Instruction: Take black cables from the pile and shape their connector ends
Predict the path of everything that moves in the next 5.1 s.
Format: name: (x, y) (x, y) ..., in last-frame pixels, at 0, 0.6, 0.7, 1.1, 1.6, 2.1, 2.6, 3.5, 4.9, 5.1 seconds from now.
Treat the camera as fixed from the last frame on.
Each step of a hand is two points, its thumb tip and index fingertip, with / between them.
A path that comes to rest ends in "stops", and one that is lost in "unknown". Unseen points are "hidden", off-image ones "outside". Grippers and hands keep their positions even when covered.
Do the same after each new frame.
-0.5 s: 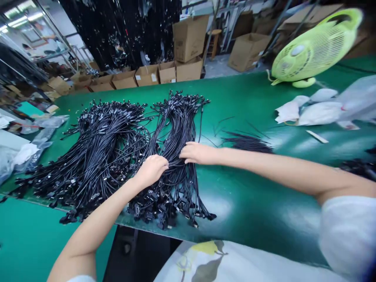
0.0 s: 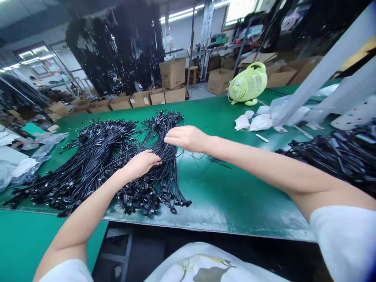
black cable with connectors: (162, 151) (168, 128) (175, 146) (225, 195) (205, 198) (211, 206) (210, 202) (212, 215) (229, 219) (231, 206)
left hand: (158, 153)/(159, 157) (135, 181)/(134, 192) (146, 177)/(147, 193) (229, 221)/(235, 225) (175, 192)/(179, 183) (205, 202)/(212, 218) (206, 200)/(211, 220) (228, 240)/(226, 222) (228, 211)/(230, 224) (233, 217)/(230, 227)
right hand: (170, 134)/(168, 139) (208, 123)/(212, 126) (211, 145)/(223, 147) (230, 186)/(234, 186) (237, 220)/(236, 224) (207, 190)/(209, 198) (208, 202)/(196, 192) (211, 202)/(203, 216) (225, 183)/(222, 195) (227, 180)/(221, 190)

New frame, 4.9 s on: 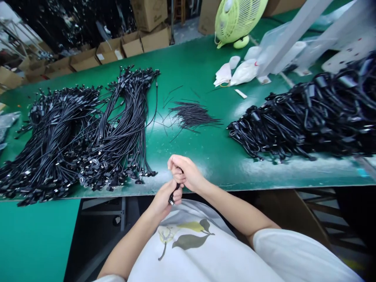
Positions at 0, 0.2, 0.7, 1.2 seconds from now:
black cable with connectors: (175, 189) (182, 176) (169, 166) (171, 168)
thin black twist tie: hidden hidden (214, 119) (170, 169)
left hand: (177, 181)/(181, 190) (183, 184)/(182, 192) (171, 170)/(172, 176) (171, 173)/(175, 166)
right hand: (172, 157)/(172, 167) (177, 152)/(175, 161) (220, 121)/(218, 123) (179, 169)/(179, 172)

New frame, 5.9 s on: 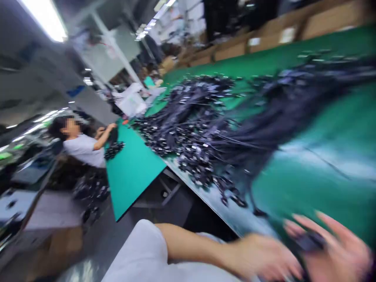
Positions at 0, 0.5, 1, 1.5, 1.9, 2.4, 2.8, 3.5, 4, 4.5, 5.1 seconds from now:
black cable with connectors: hidden hidden hidden (242, 142) (252, 108) (260, 157) (293, 207) (273, 168) (279, 171) (298, 219) (299, 234)

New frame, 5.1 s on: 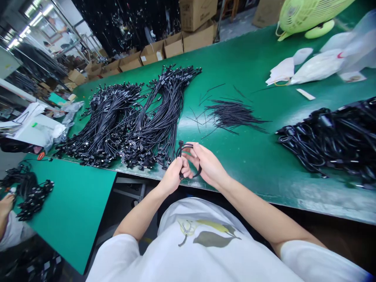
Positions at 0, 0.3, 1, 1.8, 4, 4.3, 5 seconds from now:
black cable with connectors: (189, 159) (192, 170) (196, 170) (199, 168) (186, 156) (181, 174) (195, 156)
left hand: (181, 155)/(186, 167) (194, 178)/(194, 187) (198, 171)/(200, 178) (198, 168)/(198, 177) (184, 156)/(194, 165) unknown
right hand: (194, 143)/(189, 151) (189, 154)/(190, 158) (200, 153)/(194, 153) (222, 143)/(220, 146) unknown

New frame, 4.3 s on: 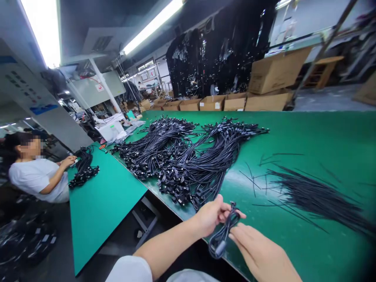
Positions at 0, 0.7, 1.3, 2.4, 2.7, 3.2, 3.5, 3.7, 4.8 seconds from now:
black cable with connectors: (224, 233) (251, 222) (267, 243) outside outside hidden hidden hidden hidden
black cable with connectors: hidden hidden hidden hidden hidden hidden (216, 171) (212, 164) (181, 154)
right hand: (238, 233)/(232, 237) (251, 227)/(257, 243) (274, 225)/(266, 217) outside outside (221, 184)/(220, 173) (225, 166)/(223, 168) (237, 158)/(229, 160) (195, 150)/(193, 149)

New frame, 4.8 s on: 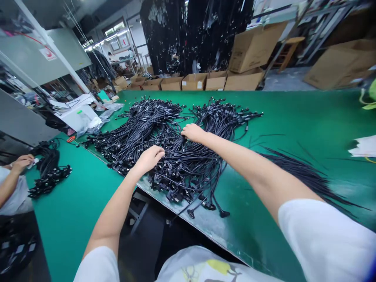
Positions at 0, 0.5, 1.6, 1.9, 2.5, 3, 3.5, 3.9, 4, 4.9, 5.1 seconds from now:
black cable with connectors: (172, 144) (198, 151) (194, 184) (229, 193) (230, 164) (259, 218) (253, 215) (260, 228) (258, 226) (222, 204) (221, 206)
left hand: (164, 154)/(166, 153) (194, 153)/(195, 147) (187, 193)/(192, 185) (199, 202)/(202, 210) (182, 168)/(188, 159) (251, 217)/(244, 222) (233, 199)/(235, 213) (250, 223)/(249, 223) (259, 234)/(251, 233) unknown
right hand: (186, 138)/(184, 137) (204, 151)/(204, 148) (204, 186)/(209, 186) (257, 185)/(254, 180) (293, 197)/(277, 185) (251, 213)/(251, 207) (270, 197)/(258, 203) (274, 198)/(271, 199) (270, 195)/(262, 195) (228, 224)/(218, 213) (222, 220)/(215, 208)

